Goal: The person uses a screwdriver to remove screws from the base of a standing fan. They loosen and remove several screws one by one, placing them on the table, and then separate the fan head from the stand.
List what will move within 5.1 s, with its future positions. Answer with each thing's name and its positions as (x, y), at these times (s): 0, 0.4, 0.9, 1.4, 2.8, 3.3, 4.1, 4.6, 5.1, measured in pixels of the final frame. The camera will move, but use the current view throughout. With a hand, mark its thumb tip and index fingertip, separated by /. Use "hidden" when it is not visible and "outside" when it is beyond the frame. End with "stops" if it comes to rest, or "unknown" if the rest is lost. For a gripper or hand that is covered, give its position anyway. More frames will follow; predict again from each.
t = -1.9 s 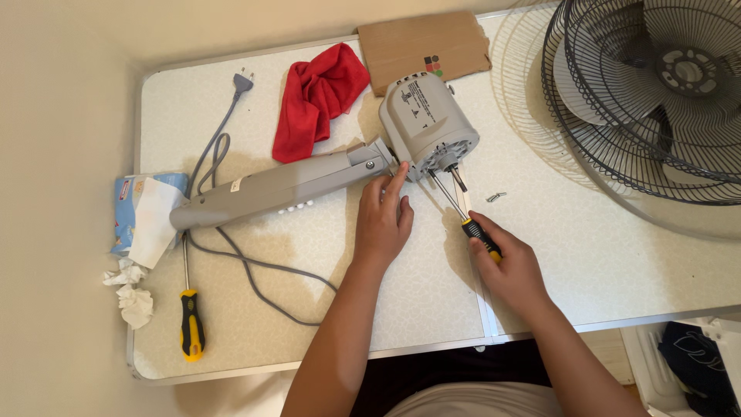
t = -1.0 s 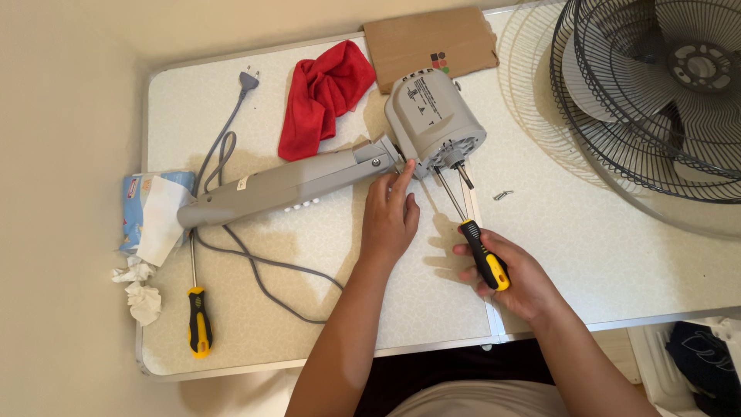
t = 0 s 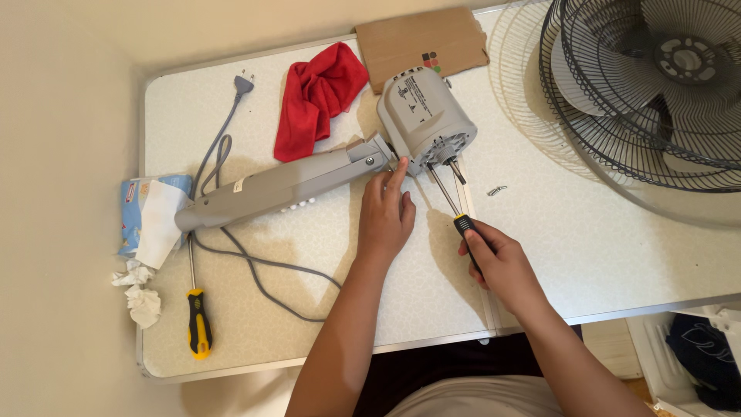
left hand: (407, 195)/(403, 159) (407, 196)/(405, 159) (405, 195)/(402, 159) (406, 195)/(403, 158) (406, 199)/(400, 157) (404, 199)/(398, 160) (413, 204)/(419, 189) (433, 213)/(440, 199) (438, 221)/(457, 198)
right hand: (470, 236)/(461, 228) (487, 236)/(464, 231) (467, 248)/(476, 217) (467, 245)/(470, 219) (459, 260)/(478, 223) (467, 252)/(483, 224) (463, 262)/(496, 223) (461, 257)/(485, 224) (456, 259)/(481, 224)

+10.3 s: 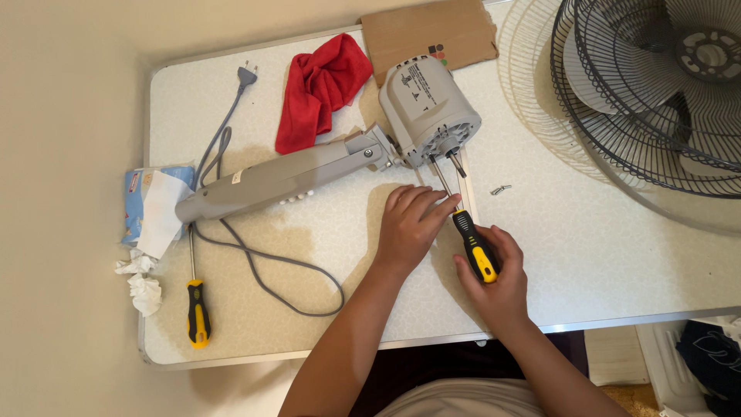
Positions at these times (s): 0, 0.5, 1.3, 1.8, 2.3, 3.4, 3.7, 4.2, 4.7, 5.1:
right hand: (458, 261)/(494, 228) (461, 259)/(486, 231) (463, 259)/(483, 236) (464, 261)/(484, 239) (464, 262)/(492, 233) (464, 257)/(483, 230) (471, 257)/(493, 225) (464, 262)/(479, 228) (461, 258)/(489, 229) (456, 265)/(487, 231)

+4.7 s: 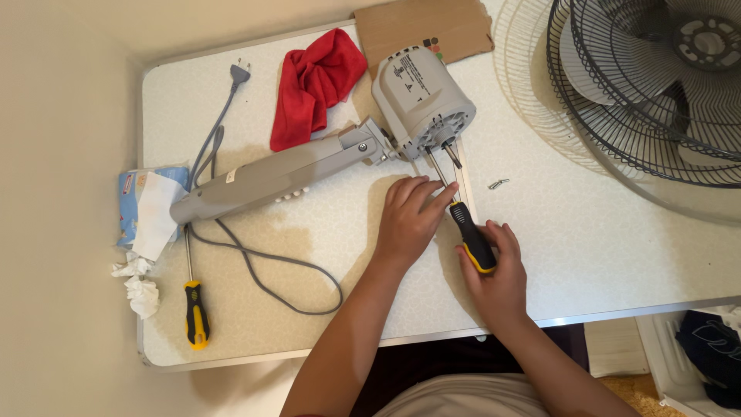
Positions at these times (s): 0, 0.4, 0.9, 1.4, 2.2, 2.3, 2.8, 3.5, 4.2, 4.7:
left hand: (441, 206)/(456, 182) (440, 204)/(456, 182) (440, 205)/(459, 182) (443, 207)/(461, 181) (455, 220)/(462, 197) (456, 220)/(461, 197) (454, 218)/(465, 202) (453, 218)/(466, 202) (455, 219)/(465, 202) (450, 217)/(471, 200)

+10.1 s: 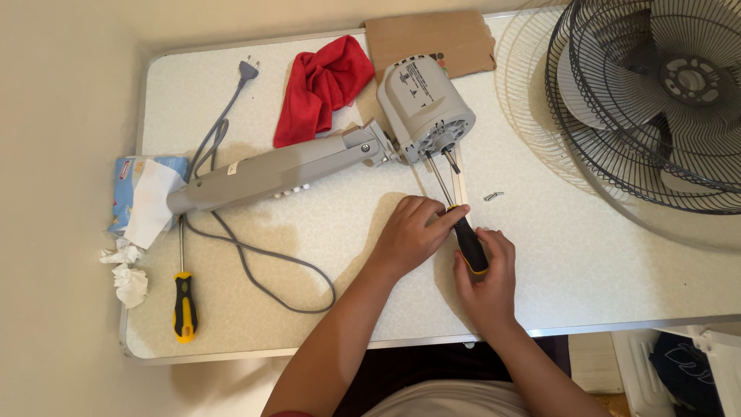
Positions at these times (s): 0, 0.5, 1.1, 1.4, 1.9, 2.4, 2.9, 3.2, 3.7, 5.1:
black and yellow screwdriver: (461, 227) (461, 227) (461, 227) (461, 226) (461, 226) (439, 233) (396, 217) stops
left hand: (447, 226)/(467, 208) (444, 229)/(468, 206) (445, 228)/(469, 206) (447, 226)/(465, 206) (443, 215)/(454, 191) (422, 215)/(440, 185) (383, 179)/(386, 166) stops
right hand: (458, 256)/(481, 230) (457, 255)/(484, 226) (455, 254)/(482, 226) (457, 253)/(477, 225) (464, 256)/(484, 228) (437, 268)/(452, 231) (438, 207)/(437, 191) (438, 168)/(428, 165) (435, 150)/(435, 164) (432, 150)/(431, 157)

